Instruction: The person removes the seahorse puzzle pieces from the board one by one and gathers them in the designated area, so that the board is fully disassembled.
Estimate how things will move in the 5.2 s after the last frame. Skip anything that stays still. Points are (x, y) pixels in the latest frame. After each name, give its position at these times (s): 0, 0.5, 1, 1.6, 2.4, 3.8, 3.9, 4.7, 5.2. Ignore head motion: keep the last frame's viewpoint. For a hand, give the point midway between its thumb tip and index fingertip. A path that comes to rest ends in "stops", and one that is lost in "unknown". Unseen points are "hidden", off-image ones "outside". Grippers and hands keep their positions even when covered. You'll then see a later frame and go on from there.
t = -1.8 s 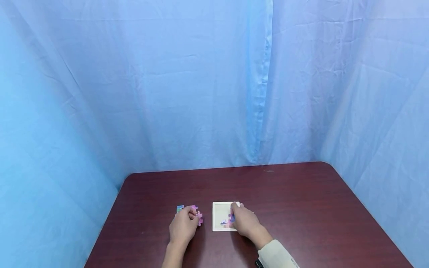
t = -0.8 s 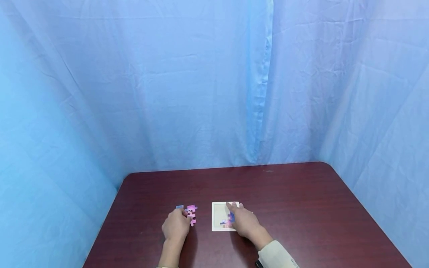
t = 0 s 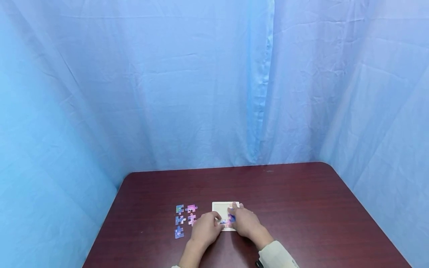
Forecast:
pink and peach puzzle piece: (227, 225) (227, 224) (227, 224) (227, 224) (222, 221) (197, 232) stops
left hand: (225, 221) (228, 221) (228, 221) (228, 222) (223, 218) (196, 227) (195, 228) (194, 229) (216, 229)

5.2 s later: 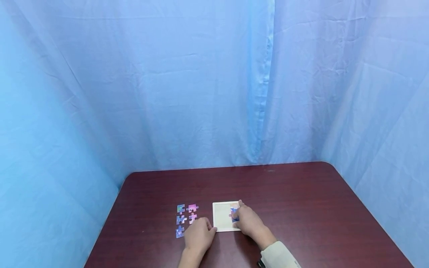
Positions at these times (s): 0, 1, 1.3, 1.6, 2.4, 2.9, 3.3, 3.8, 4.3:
peach and blue corner puzzle piece: (234, 207) (234, 206) (234, 207) (233, 206) (220, 202) (208, 202) (205, 206) (204, 206) hidden
left hand: (216, 228) (234, 211) (234, 208) (234, 208) (220, 204) (209, 204) (206, 206) (206, 206) (222, 211)

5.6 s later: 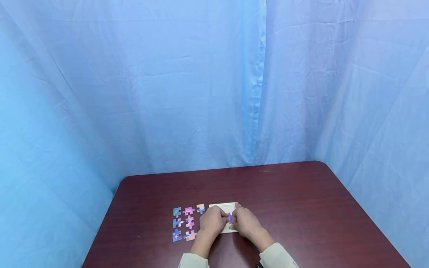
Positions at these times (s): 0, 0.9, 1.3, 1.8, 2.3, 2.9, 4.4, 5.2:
purple and blue puzzle piece: (230, 217) (230, 217) (230, 217) (230, 215) (230, 216) (222, 211) (203, 219) (203, 220)
left hand: (232, 217) (229, 214) (230, 214) (230, 215) (230, 215) (222, 211) (202, 217) (231, 219)

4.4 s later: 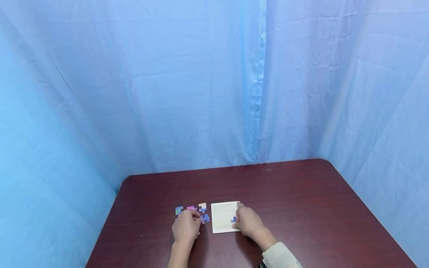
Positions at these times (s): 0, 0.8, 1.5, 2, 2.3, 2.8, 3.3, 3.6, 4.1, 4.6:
blue and yellow corner puzzle piece: (234, 222) (234, 222) (235, 223) (235, 223) (234, 223) (236, 222) (237, 220) (237, 221) (229, 222) (208, 231)
left hand: (203, 216) (233, 219) (235, 220) (235, 221) (234, 221) (237, 224) (239, 225) (237, 225) (229, 220) (212, 228)

